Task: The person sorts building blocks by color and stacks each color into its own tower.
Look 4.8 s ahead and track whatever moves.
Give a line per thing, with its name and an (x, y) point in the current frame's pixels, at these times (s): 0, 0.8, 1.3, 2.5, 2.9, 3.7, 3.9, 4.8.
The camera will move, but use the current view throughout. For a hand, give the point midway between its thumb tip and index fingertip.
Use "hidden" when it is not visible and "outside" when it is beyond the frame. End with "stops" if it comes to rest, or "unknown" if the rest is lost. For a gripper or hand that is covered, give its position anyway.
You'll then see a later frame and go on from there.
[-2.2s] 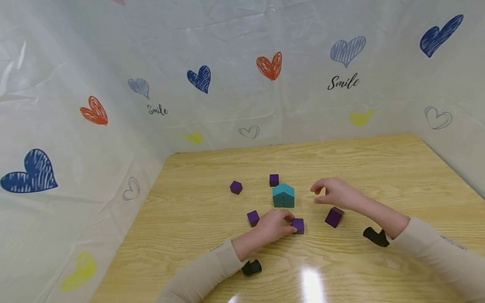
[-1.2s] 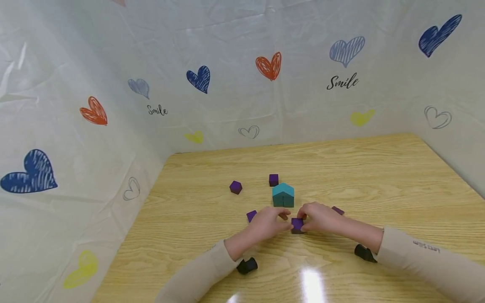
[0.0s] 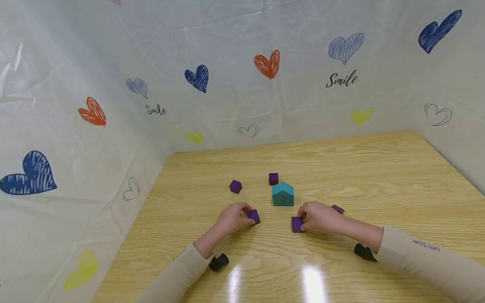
purple cube: (253, 217) (272, 219) (284, 224) stops
left hand: (252, 218) (270, 221) (284, 226) (284, 226) (285, 226) (266, 209) (250, 194) (232, 183)

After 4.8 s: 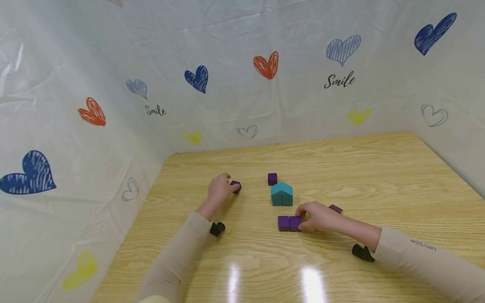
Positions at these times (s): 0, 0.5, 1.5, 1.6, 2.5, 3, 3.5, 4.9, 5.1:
purple cube: (236, 187) (236, 187) (244, 192) (247, 195) (287, 215) (296, 218) stops
left hand: (231, 183) (232, 190) (241, 194) (244, 197) (285, 218) (294, 220) stops

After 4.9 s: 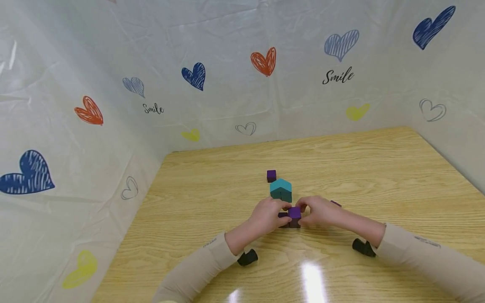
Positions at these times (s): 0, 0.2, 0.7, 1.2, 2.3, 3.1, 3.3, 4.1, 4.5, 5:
purple cube: (271, 176) (271, 176) (271, 176) (271, 176) (271, 176) (265, 177) (262, 178) (257, 198) (268, 206) (279, 213)
left hand: (290, 216) (290, 216) (289, 214) (265, 172) (270, 175) (263, 177) (259, 178) (254, 199) (266, 209) (278, 215)

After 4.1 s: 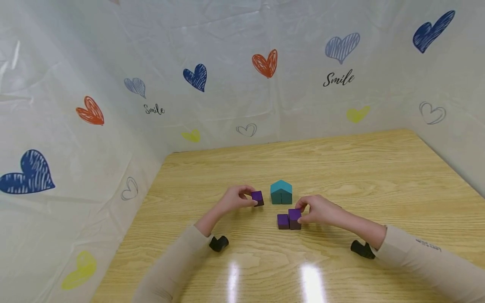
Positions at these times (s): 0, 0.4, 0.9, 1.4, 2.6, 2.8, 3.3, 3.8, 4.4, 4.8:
purple cube: (258, 199) (269, 207) (279, 214) (282, 216) stops
purple triangular block: hidden hidden hidden hidden (331, 215) (331, 215) (331, 215) (331, 212) (328, 213) (319, 202)
left hand: (255, 200) (267, 210) (278, 216) (281, 217) (282, 218) (281, 218) (278, 218) stops
right hand: (296, 220) (296, 219) (296, 219) (296, 219) (299, 207) (310, 198) (334, 211) (334, 211) (332, 213) (324, 204)

